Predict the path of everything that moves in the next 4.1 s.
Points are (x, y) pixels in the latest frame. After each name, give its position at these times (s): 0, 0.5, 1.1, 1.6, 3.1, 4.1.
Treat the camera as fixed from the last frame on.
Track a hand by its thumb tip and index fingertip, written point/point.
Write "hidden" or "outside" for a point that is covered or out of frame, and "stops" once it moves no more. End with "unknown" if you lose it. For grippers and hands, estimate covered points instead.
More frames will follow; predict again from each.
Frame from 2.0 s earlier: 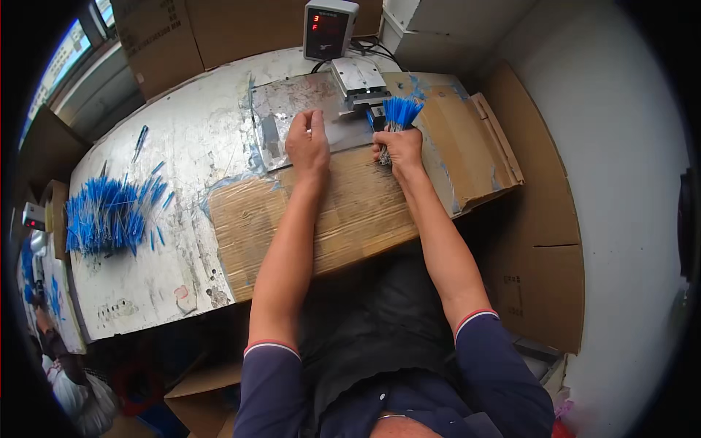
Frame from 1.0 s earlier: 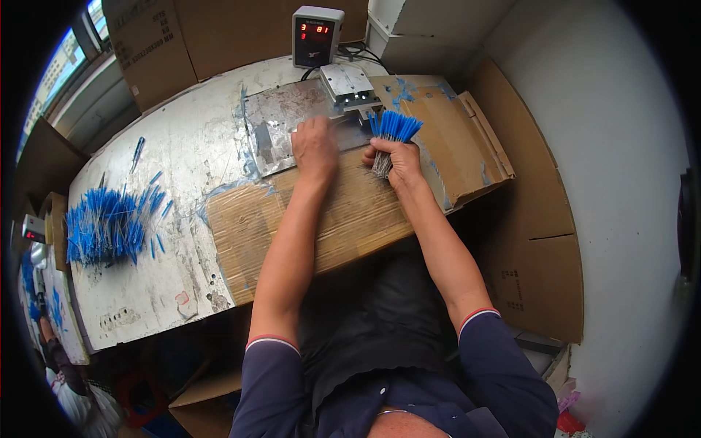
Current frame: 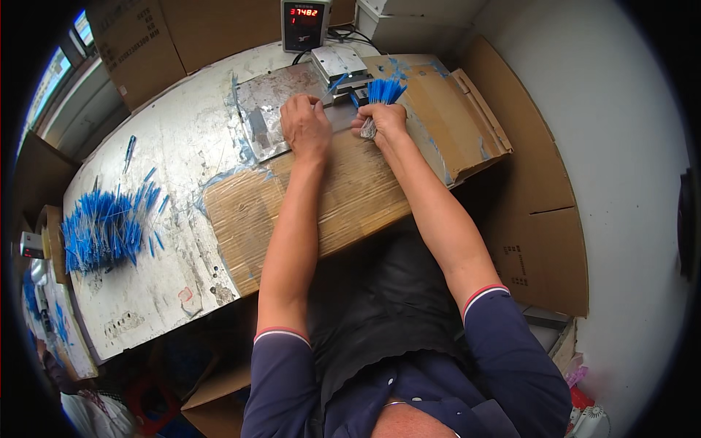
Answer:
small bunch of blue-tipped wires: (335, 84) (345, 97) (339, 95) (336, 85) (332, 82) (344, 95)

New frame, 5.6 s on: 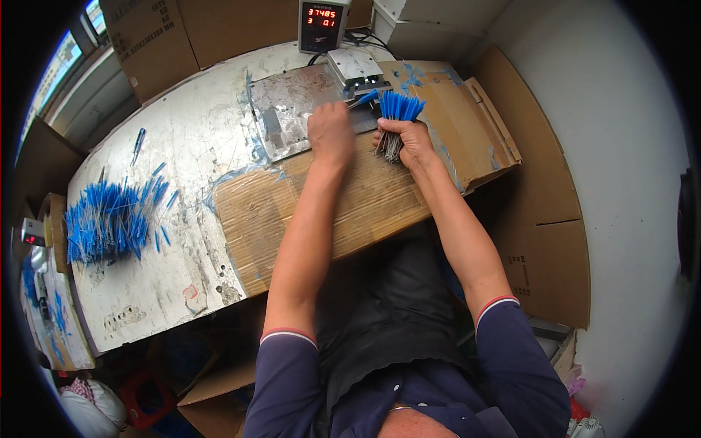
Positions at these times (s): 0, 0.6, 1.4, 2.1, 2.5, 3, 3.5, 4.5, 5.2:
small bunch of blue-tipped wires: (363, 101) (361, 76) (357, 85) (326, 81) (336, 83) (346, 86) (332, 101) (355, 133) (344, 109)
left hand: (346, 110)/(342, 110) (357, 94)/(357, 94) (348, 103)/(346, 101) (326, 98)/(326, 100) (332, 102)/(329, 102) (339, 105)/(336, 104) (330, 115)/(322, 119) (342, 144)/(337, 140) (330, 122)/(322, 122)
right hand: (381, 120)/(383, 121) (375, 124)/(376, 122) (371, 133)/(374, 127) (371, 114)/(373, 117) (373, 109)/(375, 113) (377, 115)/(380, 117) stops

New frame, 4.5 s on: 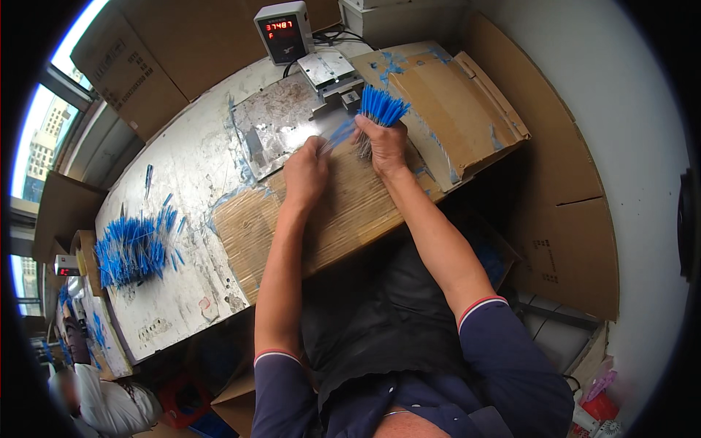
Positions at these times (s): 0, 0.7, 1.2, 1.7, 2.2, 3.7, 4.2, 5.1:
large bundle of blue-tipped wires: (379, 117) (377, 117) (377, 117) (377, 117) (378, 118) (375, 115) (360, 129) (369, 107)
small bunch of blue-tipped wires: (338, 136) (325, 114) (327, 110) (324, 105) (322, 104) (347, 133) (322, 105) (278, 108)
left hand: (327, 149)/(322, 146) (312, 129)/(306, 131) (313, 130)/(309, 127) (314, 121)/(307, 122) (312, 121)/(305, 121) (335, 148)/(333, 147) (333, 117)/(335, 122) (287, 111)/(295, 111)
right hand: (359, 116)/(363, 116) (358, 117)/(361, 116) (357, 118)/(361, 116) (358, 117)/(361, 117) (358, 117)/(362, 117) (354, 116)/(358, 113) (343, 137)/(346, 130) (353, 117)/(357, 119)

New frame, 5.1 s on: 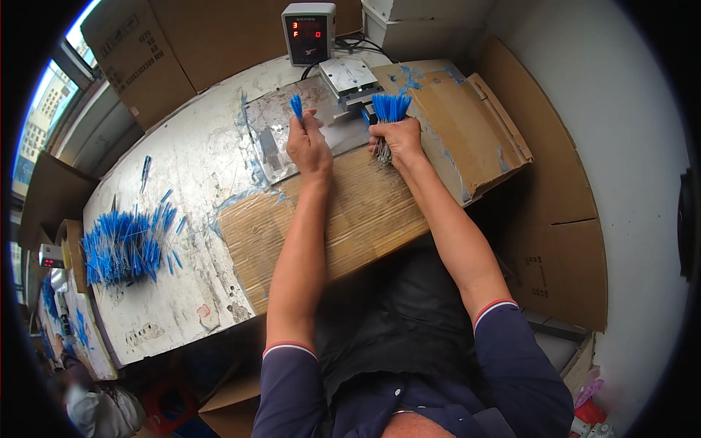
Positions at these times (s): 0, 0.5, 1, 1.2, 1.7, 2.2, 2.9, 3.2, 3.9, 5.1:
large bundle of blue-tipped wires: (389, 119) (391, 119) (396, 127) (395, 129) (380, 133) (386, 132) (392, 120) (391, 125) stops
small bunch of blue-tipped wires: (298, 111) (327, 110) (350, 114) (354, 119) (342, 104) (332, 103) (326, 105) (345, 108) (342, 112) (353, 114)
left hand: (307, 114)/(314, 115) (322, 115)/(320, 113) (339, 127)/(337, 126) (342, 129)/(339, 128) (343, 114)/(341, 115) (337, 117)/(334, 113) (324, 116)/(321, 112) (337, 125)/(336, 119) (327, 131)/(328, 123) (339, 129)/(339, 120)

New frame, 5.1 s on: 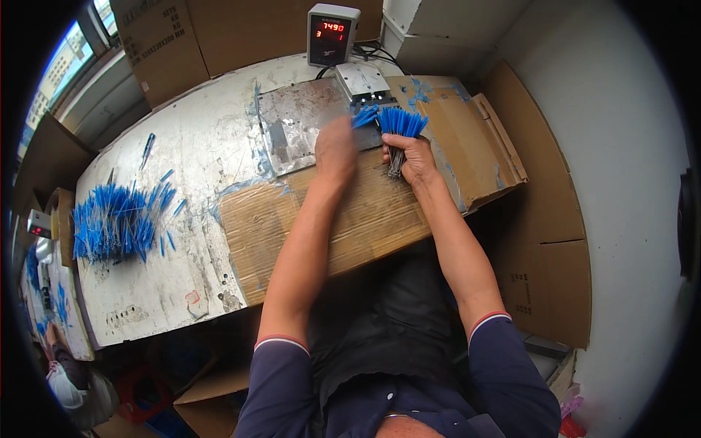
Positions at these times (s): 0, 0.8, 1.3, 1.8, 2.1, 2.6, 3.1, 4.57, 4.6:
small bunch of blue-tipped wires: (363, 118) (360, 105) (331, 102) (342, 104) (358, 109) (363, 115) (345, 106) stops
left hand: (348, 131)/(348, 122) (358, 122)/(358, 118) (334, 115)/(333, 114) (337, 116)/(335, 112) (347, 126)/(348, 124) (349, 131)/(351, 126) (335, 121)/(335, 118) (336, 129)/(334, 120) (335, 129)/(334, 119)

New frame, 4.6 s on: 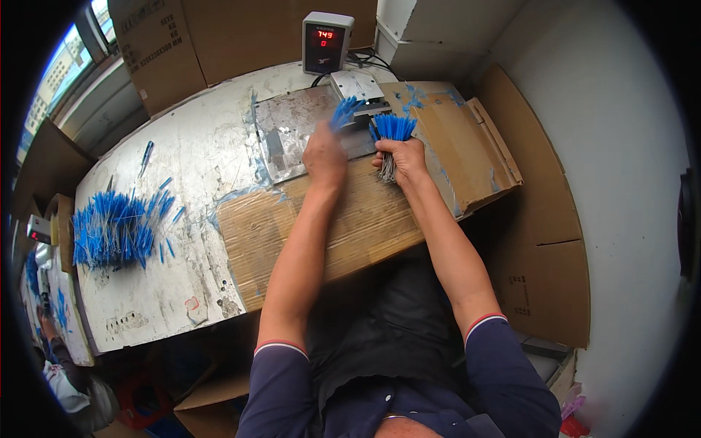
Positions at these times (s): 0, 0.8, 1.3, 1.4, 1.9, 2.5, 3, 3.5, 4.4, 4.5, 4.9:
small bunch of blue-tipped wires: (343, 113) (352, 119) (359, 124) (359, 124) (341, 115) (356, 121) (358, 124) (341, 113) (360, 123) (351, 120) (344, 112)
left hand: (332, 136)/(330, 126) (338, 135)/(338, 131) (343, 138)/(345, 136) (344, 139)/(344, 136) (327, 134)/(327, 127) (341, 137)/(339, 128) (340, 139)/(342, 133) (327, 131)/(327, 128) (342, 139)/(343, 132) (336, 138)/(337, 133) (329, 132)/(330, 124)

